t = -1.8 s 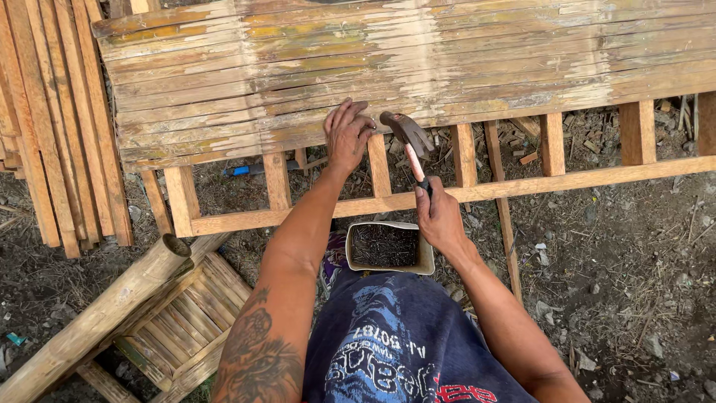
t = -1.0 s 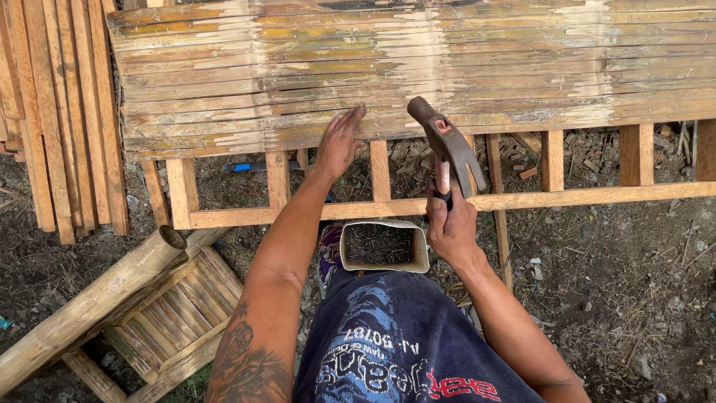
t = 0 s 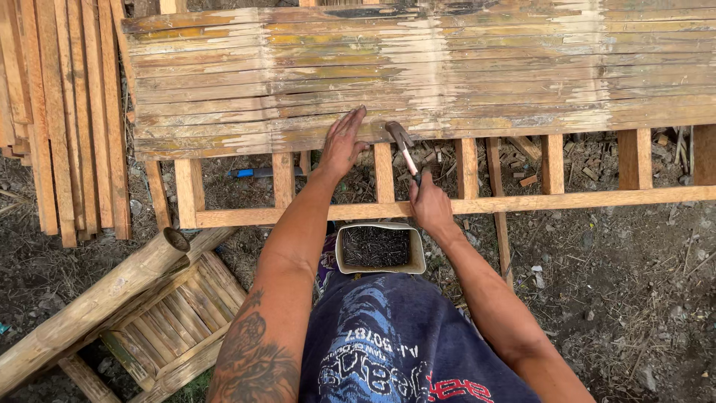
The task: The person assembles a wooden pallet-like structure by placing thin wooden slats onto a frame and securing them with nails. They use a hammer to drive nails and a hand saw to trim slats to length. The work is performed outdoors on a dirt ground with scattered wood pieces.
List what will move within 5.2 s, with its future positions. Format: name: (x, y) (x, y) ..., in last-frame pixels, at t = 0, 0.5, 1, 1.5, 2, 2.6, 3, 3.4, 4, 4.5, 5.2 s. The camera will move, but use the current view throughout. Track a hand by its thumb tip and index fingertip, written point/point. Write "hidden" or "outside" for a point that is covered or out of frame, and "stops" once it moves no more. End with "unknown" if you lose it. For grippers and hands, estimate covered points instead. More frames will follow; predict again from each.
claw hammer with black grip: (406, 154) (404, 163) (352, 177) (308, 167) (298, 155) (288, 169) (316, 178) (318, 148) (306, 159) (276, 163) (192, 158)
left hand: (367, 143)/(366, 105) (374, 262)/(378, 259) (346, 255)/(352, 252) (281, 146)/(277, 141) (275, 154)/(274, 141) (271, 155)/(270, 147) (274, 155)/(274, 150) (296, 193)/(299, 192) (312, 242)/(310, 240) (287, 251)/(290, 247) (186, 152)/(179, 148)
right hand: (414, 180)/(423, 188) (411, 192)/(420, 196) (363, 206)/(372, 207) (319, 198)/(330, 200) (313, 194)/(320, 193) (307, 181)/(311, 177) (313, 184)/(323, 175) (328, 175)/(339, 178) (318, 188)/(329, 195) (290, 189)/(305, 190) (218, 189)/(233, 185)

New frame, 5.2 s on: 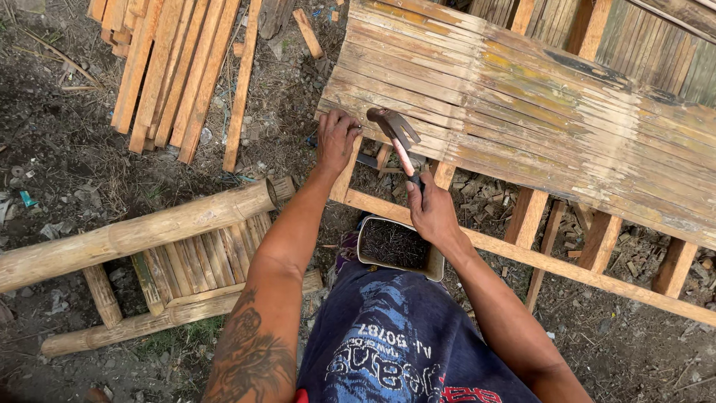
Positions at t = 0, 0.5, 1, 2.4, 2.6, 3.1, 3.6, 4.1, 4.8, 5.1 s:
claw hammer with black grip: (401, 149) (390, 156) (447, 190) (433, 118) stops
machete with blue handle: (367, 160) (367, 160) (367, 160) (367, 160) (367, 160) (367, 160) (323, 166) (287, 207) (389, 273) (560, 175)
left hand: (359, 130)/(356, 124) (357, 131)/(353, 123) (336, 125)/(345, 131) (315, 212)/(318, 205) (304, 232)/(306, 226) (317, 181)/(319, 178) (327, 179)/(330, 177) (313, 207)/(322, 208) (358, 216)/(349, 213) (496, 126)/(500, 117)
right hand: (409, 186)/(418, 186) (395, 177)/(402, 171) (419, 185)/(419, 172) (338, 240)/(335, 231) (320, 227)/(320, 222) (316, 170)/(318, 164) (334, 163)/(341, 155) (315, 200)/(318, 200) (406, 221)/(410, 194) (505, 179)/(519, 160)

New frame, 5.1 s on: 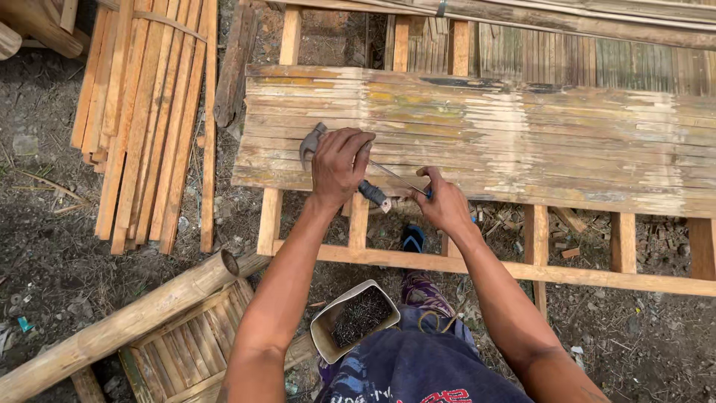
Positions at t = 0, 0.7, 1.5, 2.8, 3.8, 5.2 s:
machete with blue handle: (394, 176) (490, 60) (467, 73) (590, 188) outside outside
bundle of bamboo slats: (559, 18) (524, 14) (506, 60) (458, 74) (458, 74) outside
left hand: (366, 147)/(367, 139) (407, 28)/outside (380, 60)/(370, 53) (515, 116)/(511, 105) outside outside
right hand: (415, 193)/(423, 173) (491, 101)/(494, 106) (505, 76)/(502, 70) (574, 233)/(575, 235) outside outside

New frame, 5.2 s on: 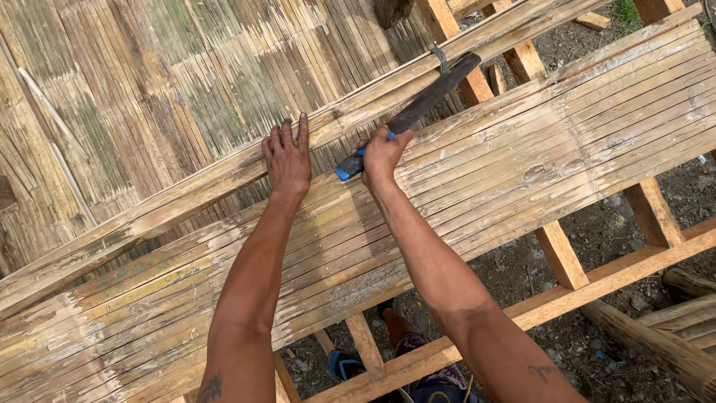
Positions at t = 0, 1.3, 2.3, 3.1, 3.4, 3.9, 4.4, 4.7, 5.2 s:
machete with blue handle: (416, 110) (412, 130) (202, 297) outside outside outside outside outside outside
bundle of bamboo slats: (257, 162) (247, 180) outside stops
left hand: (298, 152)/(302, 115) (294, 163)/(286, 129) outside outside outside outside outside outside outside
right hand: (379, 127)/(389, 124) (369, 153)/(377, 152) (204, 383)/(187, 361) outside outside outside outside outside outside

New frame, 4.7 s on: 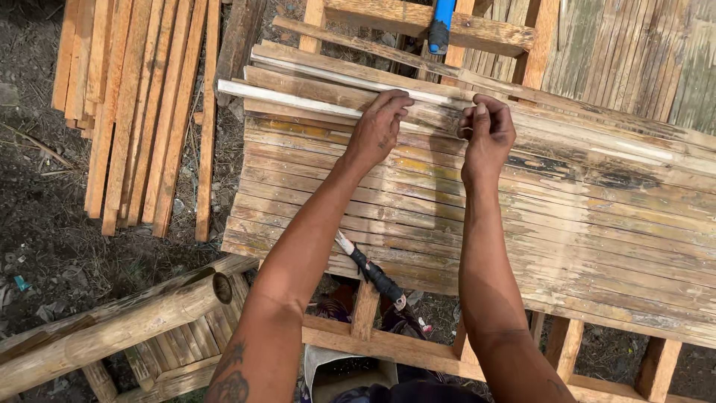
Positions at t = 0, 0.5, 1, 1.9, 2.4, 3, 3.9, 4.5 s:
claw hammer with black grip: (356, 255) (356, 255) (356, 255) (356, 255) (344, 217) (353, 199) stops
long bamboo slat: hidden (453, 174) (465, 287) (442, 327) (438, 347) (384, 284) stops
long bamboo slat: (436, 68) (436, 68) (436, 68) (436, 68) (436, 68) (436, 68) (434, 46) (415, 219)
left hand: (396, 118)/(410, 104) (378, 158)/(371, 131) (374, 281)/(357, 243) (342, 290)/(367, 280) (303, 291)/(326, 274) (319, 115)/(339, 90) (365, 28)/(369, 23) (315, 180)/(318, 176)
right hand: (479, 108)/(474, 104) (446, 181)/(452, 174) (470, 272)/(473, 273) (395, 276)/(415, 261) (345, 223)/(347, 207) (347, 144)/(358, 142) (373, 64)/(381, 69) (390, 200)/(403, 216)

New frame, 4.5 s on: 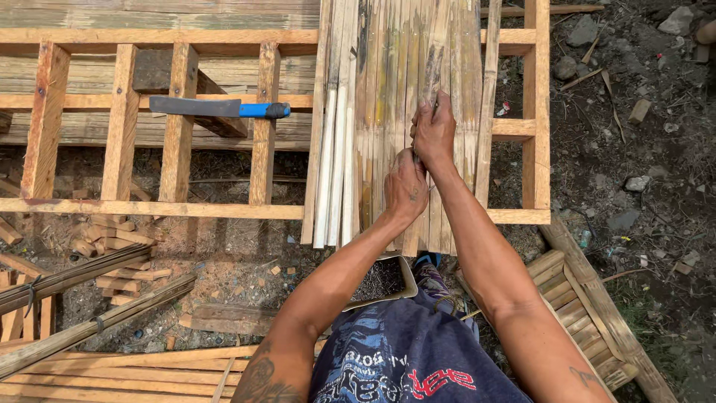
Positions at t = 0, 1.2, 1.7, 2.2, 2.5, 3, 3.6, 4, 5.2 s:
bundle of bamboo slats: (338, 112) (338, 112) (338, 112) (338, 120) (335, 132) (340, 133) (342, 138) (338, 133) (339, 125)
long bamboo slat: (433, 78) (478, 111) stops
long bamboo slat: hidden hidden hidden hidden hidden hidden hidden (315, 127) (483, 115)
thin bamboo strip: hidden hidden hidden (320, 121) (297, 110) (283, 134) stops
left hand: (418, 160)/(413, 162) (471, 192)/(457, 178) (481, 200)/(466, 173) (333, 170)/(319, 153) (299, 166)/(288, 159) (327, 180)/(313, 160) (315, 172)/(316, 163) (316, 172)/(320, 173) (476, 194)/(477, 182)
right hand: (422, 100)/(432, 91) (490, 123)/(499, 111) (487, 129)/(507, 109) (355, 154)/(361, 142) (340, 159)/(359, 135) (359, 141)/(370, 130) (375, 151)/(382, 144) (344, 157)/(361, 139) (485, 133)/(490, 137)

